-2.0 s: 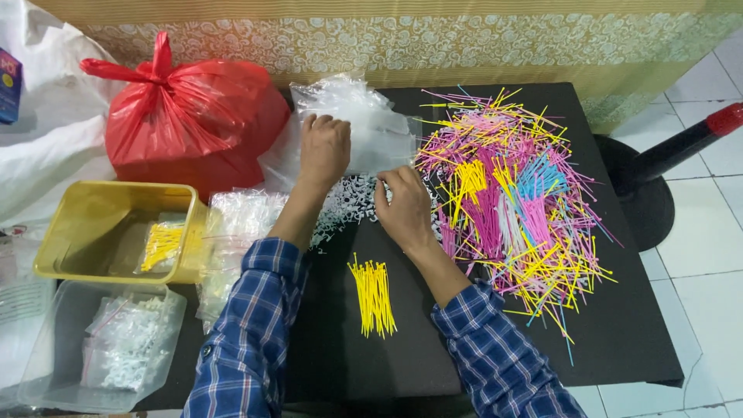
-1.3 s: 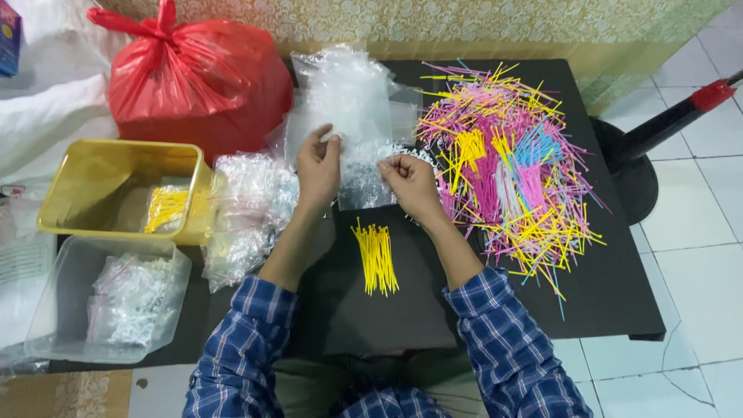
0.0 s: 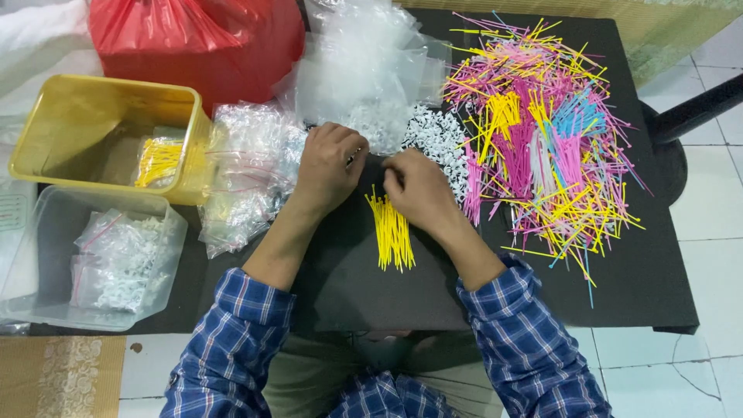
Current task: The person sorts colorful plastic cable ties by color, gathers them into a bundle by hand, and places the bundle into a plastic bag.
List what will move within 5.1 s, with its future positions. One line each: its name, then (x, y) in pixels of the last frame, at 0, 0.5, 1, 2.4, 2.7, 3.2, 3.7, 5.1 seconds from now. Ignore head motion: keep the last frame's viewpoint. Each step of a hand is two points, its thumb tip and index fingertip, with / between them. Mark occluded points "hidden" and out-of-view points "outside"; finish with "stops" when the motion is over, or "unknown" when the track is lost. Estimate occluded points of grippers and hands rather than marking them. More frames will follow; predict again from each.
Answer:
clear plastic bag: (377, 130) (379, 135) (382, 137) (388, 134) (390, 138) (391, 138) (393, 136) (398, 131)
bundle of yellow cable ties: (391, 231) (391, 231) (391, 231) (391, 231) (391, 231) (396, 223) (393, 215) (391, 210)
left hand: (364, 149)/(364, 151) (371, 156)/(369, 155) (371, 160)/(368, 161) (380, 162)/(381, 160) (377, 161)/(382, 158) (380, 163)/(386, 160) (382, 161)/(389, 159) (394, 166)/(397, 169)
right hand: (387, 175)/(381, 171) (378, 200)/(375, 197) (385, 198)/(388, 203) (410, 195)/(393, 173) (405, 198)/(389, 182) (385, 231)/(427, 217) (400, 225)/(414, 217) (416, 181)/(413, 184)

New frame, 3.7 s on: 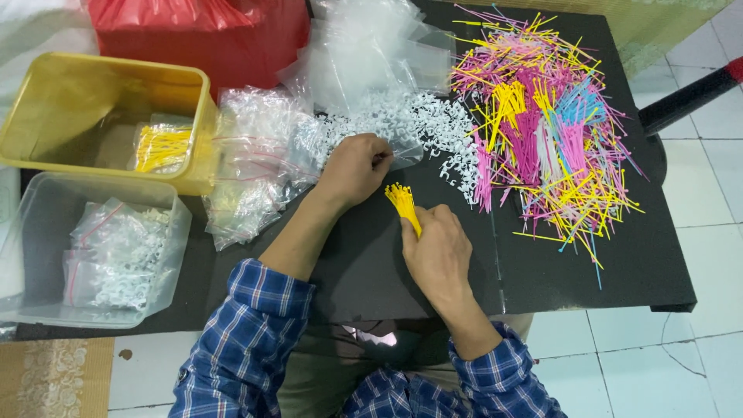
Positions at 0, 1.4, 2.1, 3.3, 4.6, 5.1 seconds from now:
bundle of yellow cable ties: (406, 211) (408, 205) (411, 206) (409, 199) (408, 184) (413, 177)
left hand: (385, 160)/(391, 158) (397, 164)/(401, 167) stops
right hand: (405, 223)/(418, 215) (418, 179)/(414, 182) (417, 182)/(420, 177) (422, 204)/(439, 198) (416, 175)/(413, 173) (418, 221)/(423, 216)

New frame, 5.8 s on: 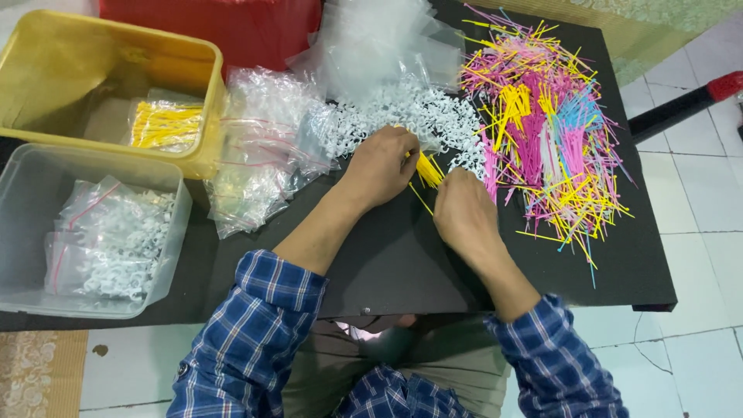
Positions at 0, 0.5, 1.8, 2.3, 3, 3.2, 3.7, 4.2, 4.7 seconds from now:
right hand: (446, 189)/(446, 193) (415, 201)/(418, 187) (420, 188)/(413, 186) (427, 162)/(425, 155) (450, 196)/(451, 189) (458, 198)/(457, 199) (466, 208)/(470, 210) (446, 179)/(443, 170) (444, 172)/(443, 171)

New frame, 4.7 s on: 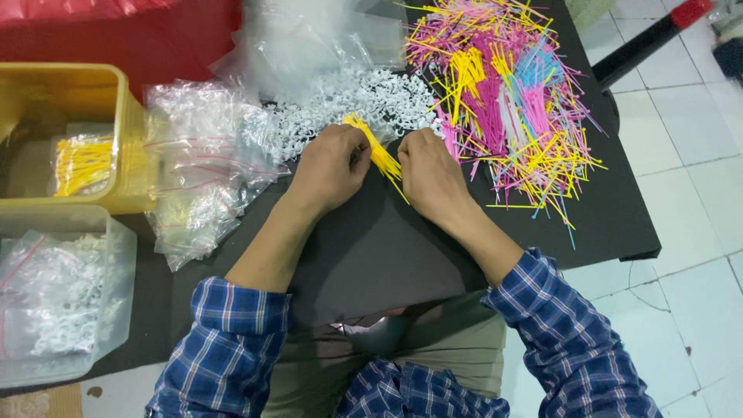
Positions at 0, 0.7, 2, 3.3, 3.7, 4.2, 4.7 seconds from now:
clear plastic bag: (369, 125) (362, 129) (369, 158) (339, 224) stops
bundle of yellow cable ties: (380, 153) (377, 153) (374, 154) (341, 185) (333, 181) stops
left hand: (367, 154)/(367, 153) (365, 154)/(364, 152) (352, 164)/(344, 162) (317, 262)/(308, 245) (324, 226)/(315, 211) (325, 223)/(325, 193) (340, 231)/(336, 195)
right hand: (402, 156)/(402, 154) (392, 179)/(398, 157) (391, 144)/(391, 145) (417, 255)/(413, 234) (361, 201)/(357, 181) (343, 230)/(338, 190) (340, 238)/(339, 191)

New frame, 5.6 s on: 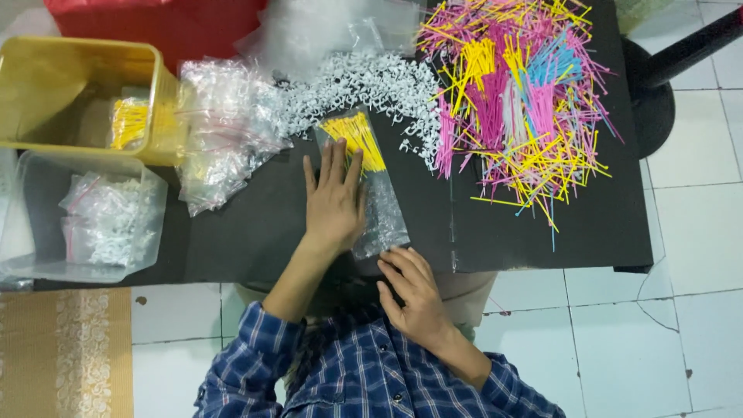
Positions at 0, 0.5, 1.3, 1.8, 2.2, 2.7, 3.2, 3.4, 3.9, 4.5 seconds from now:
clear plastic bag: (363, 183) (366, 179) (370, 174) (369, 197) (365, 228) (364, 230) (360, 235) (373, 227) (166, 135) (111, 132)
bundle of yellow cable ties: (355, 140) (357, 136) (359, 134) (363, 157) (365, 190) (368, 223) (361, 228) (361, 228) (155, 139) (111, 135)
left hand: (367, 184)/(359, 147) (363, 182)/(361, 147) (365, 179)/(361, 144) (365, 204)/(367, 169) (345, 298)/(362, 252) (349, 256)/(339, 231) (343, 249)/(326, 206) (351, 259)/(302, 200) (143, 156)/(104, 111) (210, 165)/(172, 124)
right hand: (379, 283)/(377, 264) (357, 286)/(369, 246) (360, 283)/(369, 239) (398, 297)/(437, 241) (398, 296)/(396, 241) (388, 258)/(390, 266) (377, 263)/(365, 244) (399, 243)/(391, 238) (233, 145)/(238, 133) (297, 176)/(293, 164)

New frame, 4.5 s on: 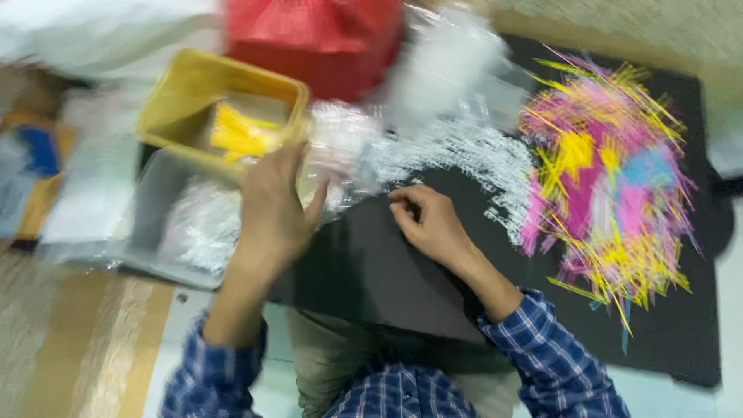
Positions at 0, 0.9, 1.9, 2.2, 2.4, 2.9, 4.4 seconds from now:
bundle of pink cable ties: (532, 221) (532, 221) (532, 221) (534, 205) (536, 204) (540, 211) (551, 204)
left hand: (325, 185)/(305, 144) (486, 241)/(485, 230) (491, 231)/(507, 214) (490, 233)/(508, 214) (490, 232)/(508, 215) (500, 230)/(512, 214) (532, 211)/(532, 223)
right hand: (393, 208)/(388, 197) (535, 253)/(531, 247) (521, 234)/(536, 237) (520, 231)/(533, 237) (531, 229)/(537, 235) (542, 231)/(542, 238) (572, 230)/(575, 219)

